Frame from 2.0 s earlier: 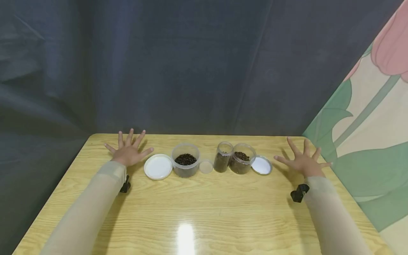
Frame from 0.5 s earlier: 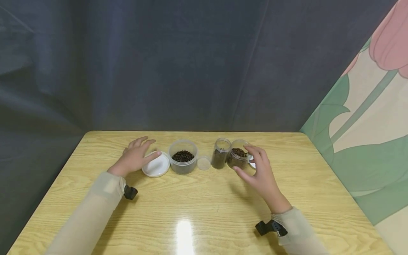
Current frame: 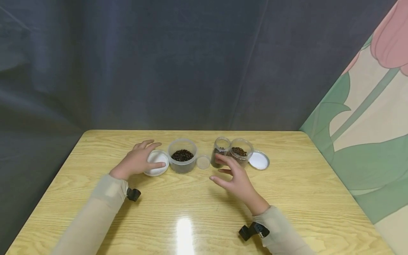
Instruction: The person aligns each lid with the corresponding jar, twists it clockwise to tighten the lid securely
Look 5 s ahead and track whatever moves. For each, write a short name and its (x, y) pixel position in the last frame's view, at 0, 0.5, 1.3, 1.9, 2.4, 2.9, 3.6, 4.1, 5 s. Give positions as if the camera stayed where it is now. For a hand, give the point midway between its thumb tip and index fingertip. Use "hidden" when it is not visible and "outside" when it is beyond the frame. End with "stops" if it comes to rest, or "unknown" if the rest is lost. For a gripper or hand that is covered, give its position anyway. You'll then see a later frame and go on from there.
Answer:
large white plastic lid: (157, 162) (157, 162) (159, 161) (159, 161) (158, 161) (158, 161) (152, 157) (152, 152) (155, 149)
wide translucent plastic jar of coffee beans: (183, 157) (183, 157) (183, 157) (183, 156) (183, 156) (182, 156) (181, 159) (180, 162) (177, 168)
left hand: (167, 153) (169, 159) (169, 161) (168, 160) (169, 161) (168, 160) (162, 152) (159, 145) (159, 141)
right hand: (218, 166) (204, 165) (195, 160) (193, 158) (193, 158) (192, 158) (192, 160) (191, 164) (190, 169)

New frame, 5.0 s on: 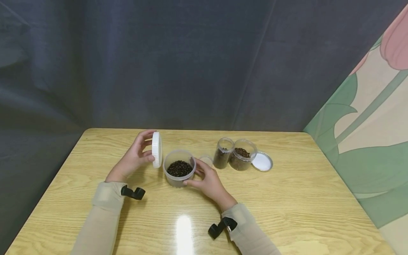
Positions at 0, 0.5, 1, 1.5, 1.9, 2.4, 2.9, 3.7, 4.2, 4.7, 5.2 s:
large white plastic lid: (157, 149) (159, 149) (163, 151) (165, 154) (165, 155) (169, 158) (175, 160) (178, 162) stops
wide translucent plastic jar of coffee beans: (179, 169) (179, 169) (180, 170) (180, 171) (181, 171) (181, 173) (181, 176) (180, 179) stops
left hand: (161, 141) (159, 143) (162, 149) (164, 154) (164, 156) (170, 158) (174, 160) (177, 162) stops

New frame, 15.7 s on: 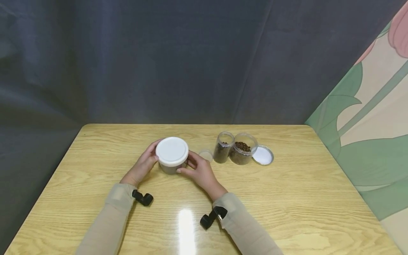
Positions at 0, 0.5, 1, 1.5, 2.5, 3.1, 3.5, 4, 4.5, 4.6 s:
left hand: (166, 148) (163, 145) (160, 143) (160, 143) (158, 140) (158, 141) (160, 140) (173, 143) (194, 149) (198, 150)
right hand: (185, 160) (181, 157) (180, 155) (180, 156) (190, 158) (201, 161) (214, 162) (228, 161) (234, 159) (234, 159)

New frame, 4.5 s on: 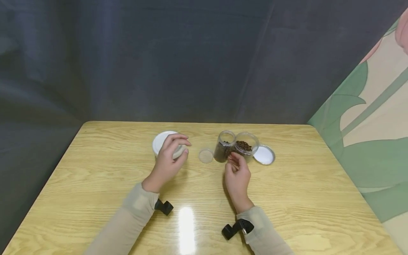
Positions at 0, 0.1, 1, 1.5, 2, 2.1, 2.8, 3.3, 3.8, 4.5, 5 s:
small clear round lid: (206, 155) (206, 155) (206, 155) (208, 156) (207, 159) (207, 159) (205, 155) (202, 150) (198, 145) (196, 142) (195, 141)
left hand: (194, 148) (199, 149) (212, 153) (213, 155) (212, 157) (211, 157) (211, 153) (207, 148) (204, 144) (205, 141) (205, 139)
right hand: (235, 159) (235, 158) (234, 158) (233, 158) (233, 159) (233, 159) (232, 158) (229, 155) (227, 155) (225, 155) (223, 155)

